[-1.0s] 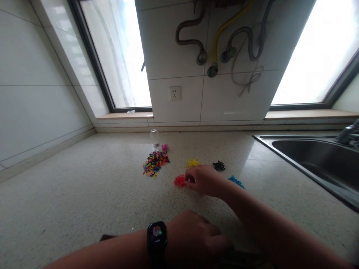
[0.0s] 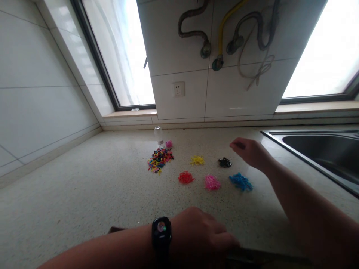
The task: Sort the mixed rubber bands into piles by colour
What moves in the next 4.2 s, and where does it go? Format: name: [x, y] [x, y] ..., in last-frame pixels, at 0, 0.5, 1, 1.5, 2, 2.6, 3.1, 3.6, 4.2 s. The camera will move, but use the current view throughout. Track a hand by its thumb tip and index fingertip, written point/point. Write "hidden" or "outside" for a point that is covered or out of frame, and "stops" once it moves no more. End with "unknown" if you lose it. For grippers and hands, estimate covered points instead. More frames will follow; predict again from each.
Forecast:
yellow rubber band: hidden hidden hidden hidden hidden hidden [166, 161] [165, 161] [178, 161]
left hand: [229, 261]/[234, 247] [226, 258]/[235, 248] [195, 188]/[203, 184] [164, 159]/[165, 158] [166, 161]/[166, 160] [165, 162]/[170, 160] [165, 163]/[171, 159] [165, 161]/[167, 160] [179, 161]/[180, 160]
right hand: [231, 146]/[232, 148] [238, 152]/[237, 154] stops

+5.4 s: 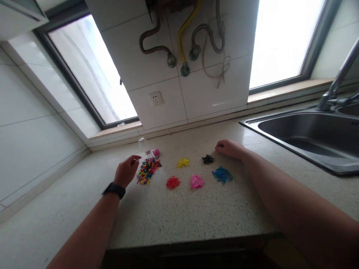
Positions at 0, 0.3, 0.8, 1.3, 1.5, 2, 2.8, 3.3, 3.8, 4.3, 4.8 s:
pink rubber band: hidden hidden hidden hidden hidden [155, 164] [155, 165] [195, 161] [197, 175] hidden hidden
left hand: [139, 160]/[141, 159] [131, 163]/[134, 163] [133, 163]/[136, 164] [131, 162]/[135, 163] [132, 162]/[135, 163] [131, 162]/[135, 163] [131, 162]/[135, 163] [132, 163]/[135, 164] [133, 165]/[135, 165] [134, 166]/[136, 166] [137, 164]/[139, 161]
right hand: [216, 149]/[217, 149] [216, 148]/[217, 149] [186, 155]/[187, 156] [154, 171]/[156, 167] [152, 168]/[154, 167] [156, 164]/[160, 164] [154, 163]/[158, 163] [195, 157]/[197, 161] [200, 175]/[202, 177] [214, 145]/[214, 150] [214, 150]/[215, 153]

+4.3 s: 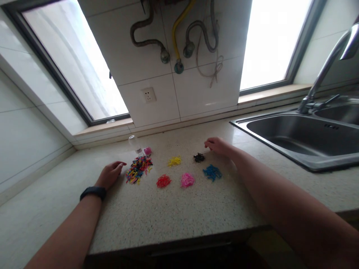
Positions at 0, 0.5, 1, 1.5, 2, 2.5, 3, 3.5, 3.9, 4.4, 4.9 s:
blue rubber band: hidden hidden hidden [132, 162] [141, 156] [171, 161] hidden hidden hidden hidden hidden
left hand: [124, 164]/[126, 165] [127, 162]/[129, 159] [133, 162]/[135, 162] [132, 160]/[131, 162] [140, 157]/[140, 158] [169, 161]/[168, 162] [198, 162]/[199, 159] [127, 166]/[128, 165] [124, 164]/[127, 165] stops
right hand: [205, 143]/[205, 148] [205, 148]/[206, 151] [203, 148]/[205, 150] [204, 148]/[205, 151] [204, 148]/[205, 150] [204, 149]/[205, 150] [204, 148]/[205, 150] [204, 148]/[205, 150] [204, 148]/[206, 150] [201, 146]/[202, 148] [165, 158]/[166, 158]

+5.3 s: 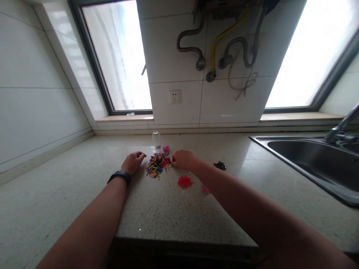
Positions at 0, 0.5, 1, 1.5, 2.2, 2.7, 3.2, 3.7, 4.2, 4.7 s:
black rubber band: hidden [170, 161] [170, 161] [188, 160] [221, 162] hidden hidden hidden hidden hidden
left hand: [144, 155]/[146, 157] [144, 155]/[146, 157] [144, 155]/[146, 157] [144, 155]/[146, 158] [147, 155]/[148, 157] [166, 158]/[167, 159] [165, 162]/[171, 157] [165, 160]/[169, 158] [167, 161]/[168, 160] [168, 158]/[169, 158]
right hand: [172, 164]/[174, 163] [172, 162]/[173, 162] [172, 163]/[173, 163] [192, 160]/[193, 162] [223, 162]/[223, 163] [225, 159]/[225, 161] [223, 160]/[223, 163] stops

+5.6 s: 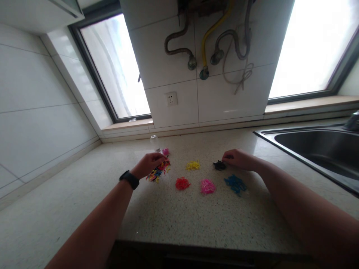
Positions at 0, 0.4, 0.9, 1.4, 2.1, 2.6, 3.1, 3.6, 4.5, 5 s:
yellow rubber band: hidden hidden hidden hidden [168, 168] [184, 161] [207, 158] [199, 159] hidden hidden
left hand: [165, 160]/[167, 160] [148, 159]/[149, 160] [147, 159]/[150, 159] [148, 159]/[150, 159] [147, 158]/[149, 158] [147, 159]/[149, 158] [148, 159]/[150, 160] stops
right hand: [223, 160]/[224, 163] [223, 160]/[223, 163] [219, 156]/[220, 158] [192, 163]/[191, 162] [169, 168]/[170, 166] [185, 160]/[185, 161] [209, 158]/[208, 158] [203, 159]/[200, 159] [228, 157]/[219, 152] [227, 157]/[219, 152]

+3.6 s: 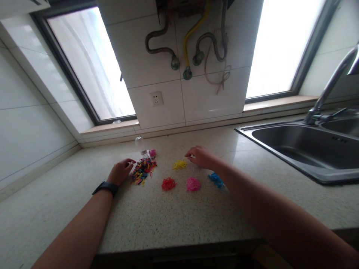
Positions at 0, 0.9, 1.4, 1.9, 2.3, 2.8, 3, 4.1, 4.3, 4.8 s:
left hand: [133, 163]/[135, 163] [134, 163]/[136, 164] [134, 163]/[136, 164] [135, 163]/[136, 161] [136, 164]/[138, 163] [137, 163]/[137, 164] [137, 163]/[137, 163] [142, 162]/[142, 163] [141, 161]/[142, 164] [143, 165]/[141, 165]
right hand: [189, 158]/[186, 157] [212, 153]/[204, 149] stops

